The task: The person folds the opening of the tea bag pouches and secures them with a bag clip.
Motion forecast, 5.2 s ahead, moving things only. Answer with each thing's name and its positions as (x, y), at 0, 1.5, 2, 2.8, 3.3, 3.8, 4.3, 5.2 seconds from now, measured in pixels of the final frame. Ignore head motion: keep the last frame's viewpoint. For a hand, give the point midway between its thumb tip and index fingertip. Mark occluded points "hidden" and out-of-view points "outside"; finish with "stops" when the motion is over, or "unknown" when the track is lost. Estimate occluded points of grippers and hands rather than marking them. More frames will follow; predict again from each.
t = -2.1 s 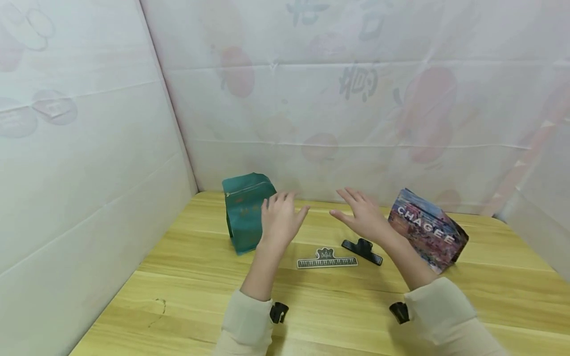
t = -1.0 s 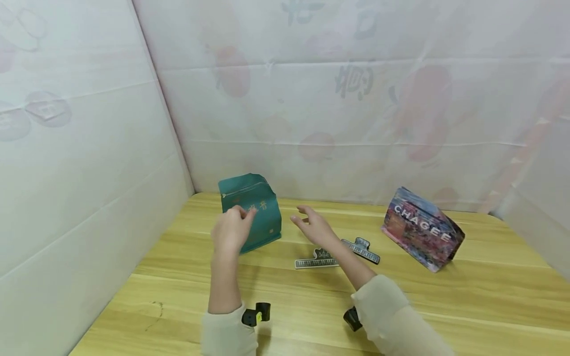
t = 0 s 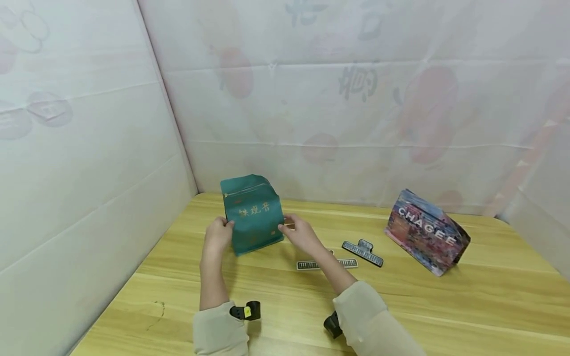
teal tea pouch: (253, 215) (254, 214) (256, 215) (265, 216) (269, 216) (273, 217) stops
left hand: (238, 225) (237, 221) (240, 222) (248, 223) (252, 223) (256, 223) (259, 224) (249, 207)
right hand: (289, 221) (291, 227) (294, 229) (303, 231) (306, 232) (310, 233) (312, 235) (321, 224)

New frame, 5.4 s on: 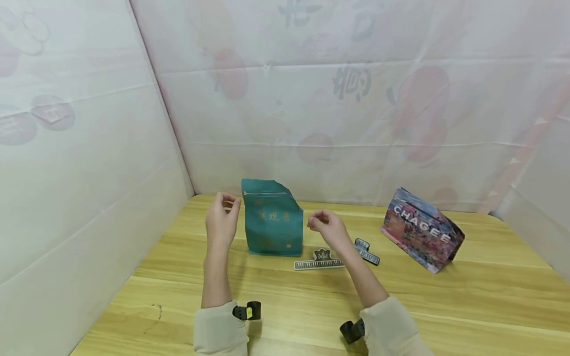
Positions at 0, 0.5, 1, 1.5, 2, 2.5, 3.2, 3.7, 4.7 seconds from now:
left hand: (245, 200) (279, 185) (290, 180) (288, 185) (285, 187) (285, 190) (286, 191) (286, 192) (289, 197)
right hand: (318, 219) (312, 204) (304, 201) (304, 202) (302, 204) (301, 205) (295, 203) stops

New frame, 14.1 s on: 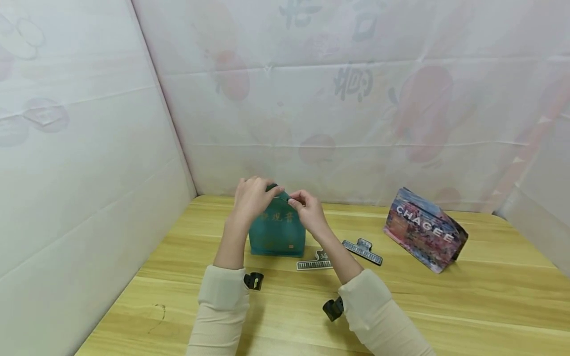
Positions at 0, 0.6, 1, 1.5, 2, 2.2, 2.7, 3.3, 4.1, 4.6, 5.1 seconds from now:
right hand: (296, 200) (296, 200) (296, 201) (296, 200) (298, 202) (300, 205) (301, 205) (301, 205) (305, 206) stops

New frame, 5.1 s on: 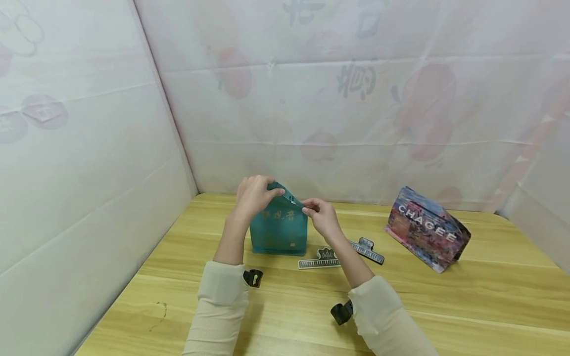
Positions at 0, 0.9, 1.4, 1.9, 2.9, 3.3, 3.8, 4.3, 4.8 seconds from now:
right hand: (310, 207) (300, 194) (298, 196) (297, 197) (297, 197) (297, 196) (298, 196) (297, 197) (316, 207)

